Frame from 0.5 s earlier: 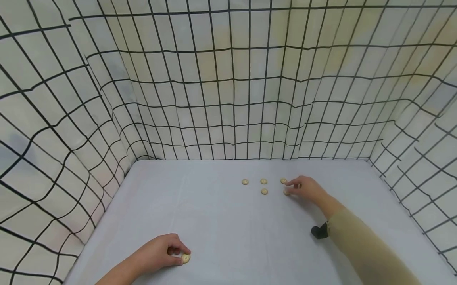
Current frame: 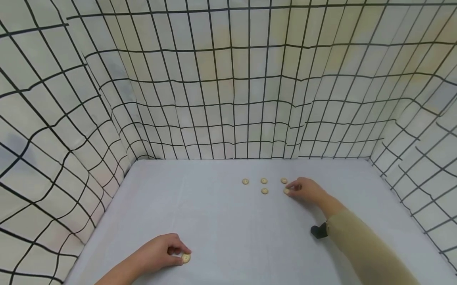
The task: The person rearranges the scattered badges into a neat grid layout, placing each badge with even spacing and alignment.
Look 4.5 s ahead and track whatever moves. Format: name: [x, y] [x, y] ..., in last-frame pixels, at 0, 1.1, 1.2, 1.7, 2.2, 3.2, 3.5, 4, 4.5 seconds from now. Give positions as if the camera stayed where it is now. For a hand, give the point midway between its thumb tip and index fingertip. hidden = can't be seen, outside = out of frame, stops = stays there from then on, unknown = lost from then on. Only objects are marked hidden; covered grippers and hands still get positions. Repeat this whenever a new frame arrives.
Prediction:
small round cream badge: [186, 258] [189, 257] [188, 255] [198, 237] [217, 215] [246, 190] stops
left hand: [179, 257] [182, 258] [182, 255] [191, 236] [209, 214] [236, 190] stops

